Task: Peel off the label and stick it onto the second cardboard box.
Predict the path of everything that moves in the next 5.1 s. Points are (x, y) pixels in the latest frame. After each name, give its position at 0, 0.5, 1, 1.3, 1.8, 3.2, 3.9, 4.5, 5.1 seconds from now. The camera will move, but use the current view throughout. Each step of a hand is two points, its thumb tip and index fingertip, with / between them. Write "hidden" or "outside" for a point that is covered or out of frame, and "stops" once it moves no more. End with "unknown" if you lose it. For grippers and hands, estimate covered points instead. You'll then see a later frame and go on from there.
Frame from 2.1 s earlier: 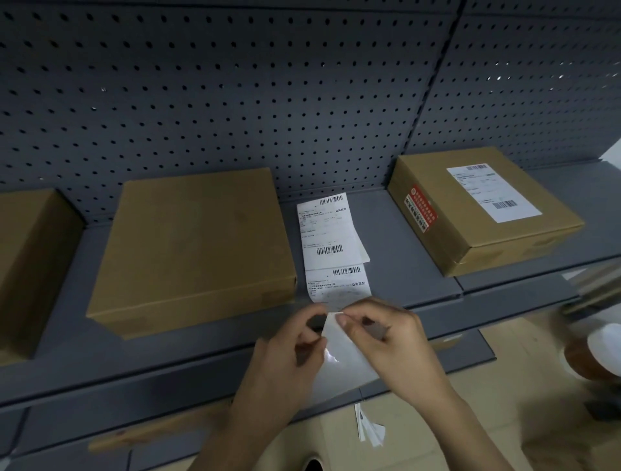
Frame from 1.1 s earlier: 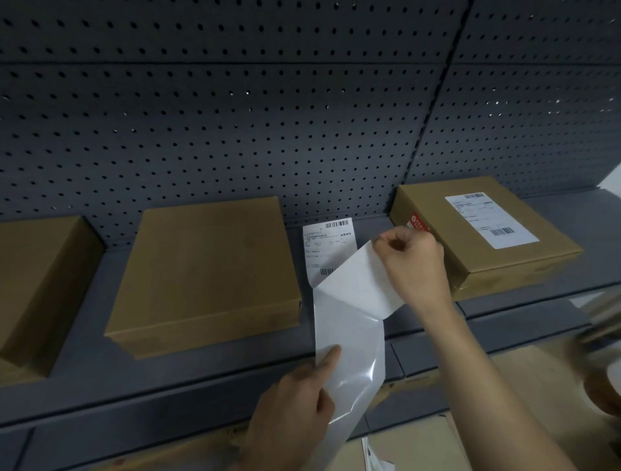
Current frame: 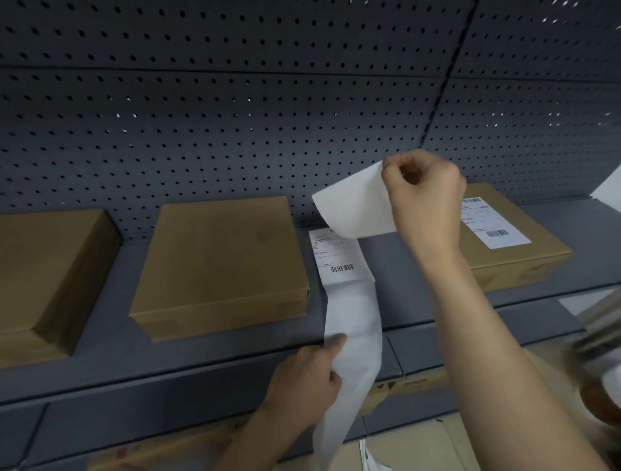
white shipping label: (357, 204) (301, 200) (240, 212) (221, 228) (222, 230) (228, 237) (227, 238) (228, 246) (222, 244)
label backing strip: (353, 320) (354, 300) stops
left hand: (330, 365)/(345, 324) (285, 244)/(305, 254) (223, 223)/(242, 219) (198, 221)/(214, 217) (199, 230)/(210, 218) (210, 262)/(198, 213) (217, 270)/(197, 211) (195, 273)/(149, 244) (175, 266)/(166, 250)
right hand: (393, 161)/(383, 168) (337, 170)/(330, 173) (236, 264)/(237, 260) (243, 238)/(248, 236) (251, 232)/(251, 236) (251, 255)/(257, 248) (247, 256)/(253, 243) (247, 261)/(264, 228) (229, 279)/(224, 261)

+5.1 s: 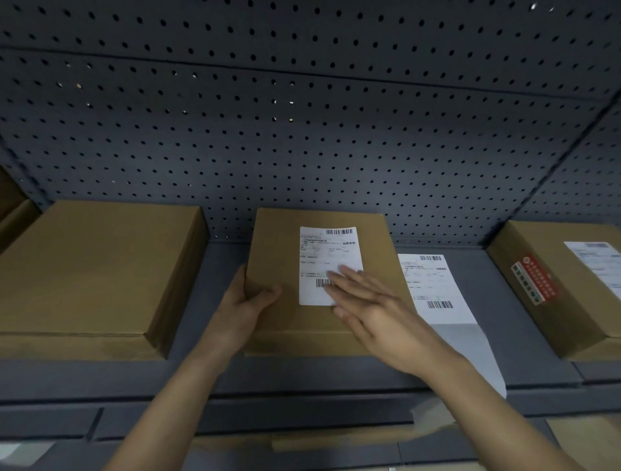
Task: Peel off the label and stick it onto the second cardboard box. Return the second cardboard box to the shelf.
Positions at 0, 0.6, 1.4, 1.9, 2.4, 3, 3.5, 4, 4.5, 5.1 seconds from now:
brown cardboard box: (325, 280) (325, 280) (325, 280) (325, 280) (325, 280) (325, 280) (325, 280) (325, 280) (324, 285) (356, 287)
left hand: (280, 284)/(272, 266) (277, 285)/(267, 259) (276, 287)/(265, 258) (276, 285)/(260, 259) (275, 288)/(267, 264) (280, 285)/(264, 259) (275, 283)/(263, 260) (276, 282)/(264, 255) (263, 285)/(250, 257) (295, 307)/(278, 251)
right hand: (337, 309)/(326, 283) (325, 250)/(334, 219) (298, 274)/(288, 243) (292, 237)/(296, 210) (290, 301)/(296, 261) (299, 274)/(310, 240) (330, 240)/(346, 227) (282, 244)/(291, 218) (388, 278)/(398, 266) (437, 330)/(445, 288)

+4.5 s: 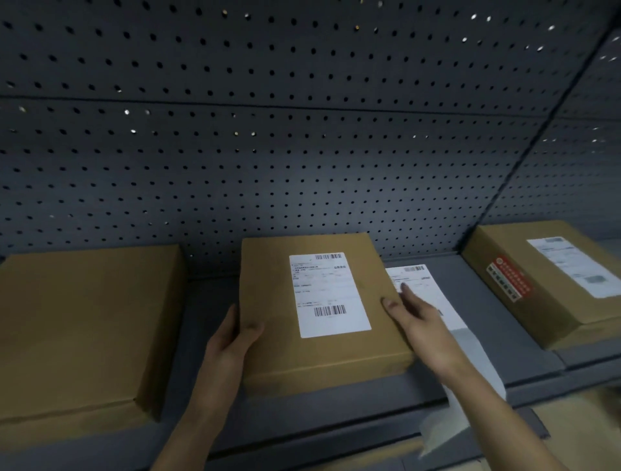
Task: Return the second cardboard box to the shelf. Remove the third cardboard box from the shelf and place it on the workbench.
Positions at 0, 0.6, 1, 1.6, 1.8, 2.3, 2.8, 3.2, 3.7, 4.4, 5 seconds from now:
brown cardboard box: (320, 311) (356, 311) (512, 327) outside outside outside (585, 242) (570, 250) (563, 243) stops
left hand: (264, 323)/(242, 293) (303, 343)/(274, 284) (473, 360)/(450, 294) outside outside outside (600, 247)/(594, 229) (591, 251)/(584, 238) (606, 255)/(581, 242) outside outside
right hand: (384, 296)/(389, 282) (444, 345)/(442, 302) outside outside outside outside outside outside outside (403, 429)/(365, 387) (165, 326)/(171, 293)

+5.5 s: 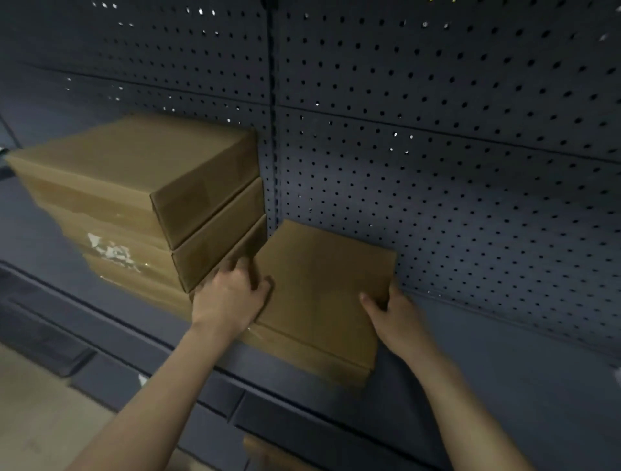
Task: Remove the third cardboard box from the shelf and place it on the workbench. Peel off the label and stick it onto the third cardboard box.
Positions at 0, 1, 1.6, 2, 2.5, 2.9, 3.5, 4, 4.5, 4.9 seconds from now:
brown cardboard box: (315, 296) (516, 373) (535, 375) (541, 383) stops
left hand: (270, 275)/(250, 267) (479, 362)/(444, 355) (478, 359)/(449, 353) (479, 350)/(449, 324) outside outside outside outside outside outside
right hand: (358, 287)/(384, 272) (593, 377)/(588, 357) (602, 377)/(596, 358) outside outside outside outside outside outside outside

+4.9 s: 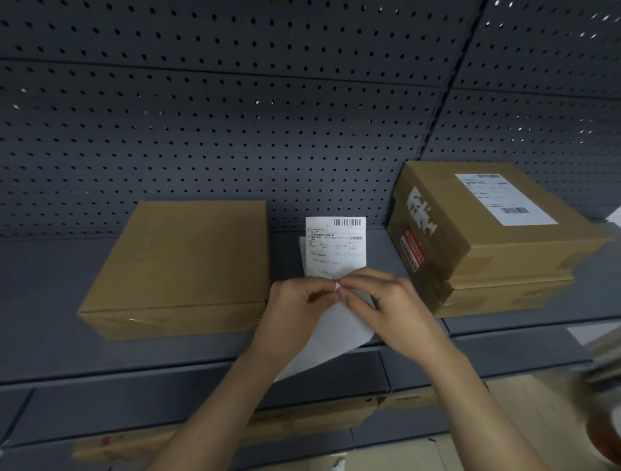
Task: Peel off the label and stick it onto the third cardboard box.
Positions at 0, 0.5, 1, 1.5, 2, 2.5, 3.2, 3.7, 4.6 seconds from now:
white shipping label: (336, 249) (336, 250) (338, 246) (357, 253) (367, 227) (382, 187) (277, 207) (171, 211) (181, 218)
label backing strip: (333, 328) (334, 328) (335, 321) (340, 318) (327, 310) (335, 318) (345, 294) stops
left hand: (336, 295)/(344, 285) (337, 292)/(340, 286) (336, 291)/(340, 279) (321, 299)/(334, 262) (309, 312)/(317, 283) (318, 348)/(326, 320) (234, 253)/(251, 262) (140, 231)/(164, 229) (150, 229)/(167, 225)
right hand: (342, 292)/(335, 283) (343, 291)/(335, 279) (354, 278)/(345, 277) (379, 226)/(374, 235) (397, 183)/(389, 193) (427, 150)/(414, 159) (299, 182)/(289, 183) (136, 259)/(138, 254) (207, 217)/(202, 221)

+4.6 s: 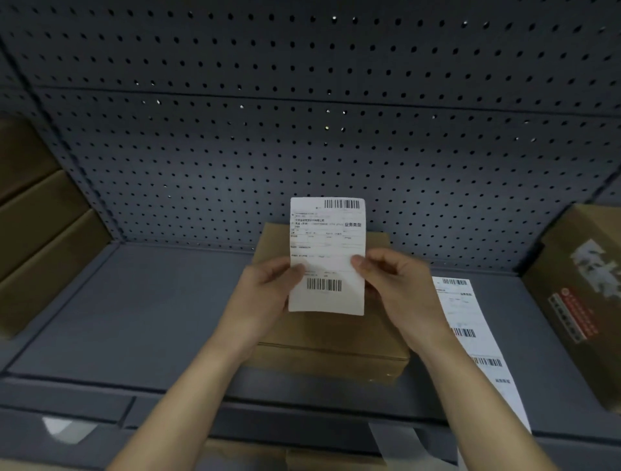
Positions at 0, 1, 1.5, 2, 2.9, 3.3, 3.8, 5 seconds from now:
white shipping label: (327, 255) (317, 267) (317, 268) (316, 268) (315, 276) (320, 276) (309, 270) (309, 270)
left hand: (301, 266)/(319, 265) (297, 302)/(297, 242) (299, 303)/(297, 239) (297, 303)/(295, 240) (292, 298)/(260, 244) (293, 296)/(257, 242) (264, 278)/(259, 251) (264, 282)/(264, 259)
right hand: (357, 258)/(349, 262) (337, 288)/(340, 277) (336, 294)/(337, 280) (331, 292)/(337, 279) (332, 295)/(359, 254) (337, 246)/(363, 228) (324, 278)/(317, 265) (287, 327)/(287, 296)

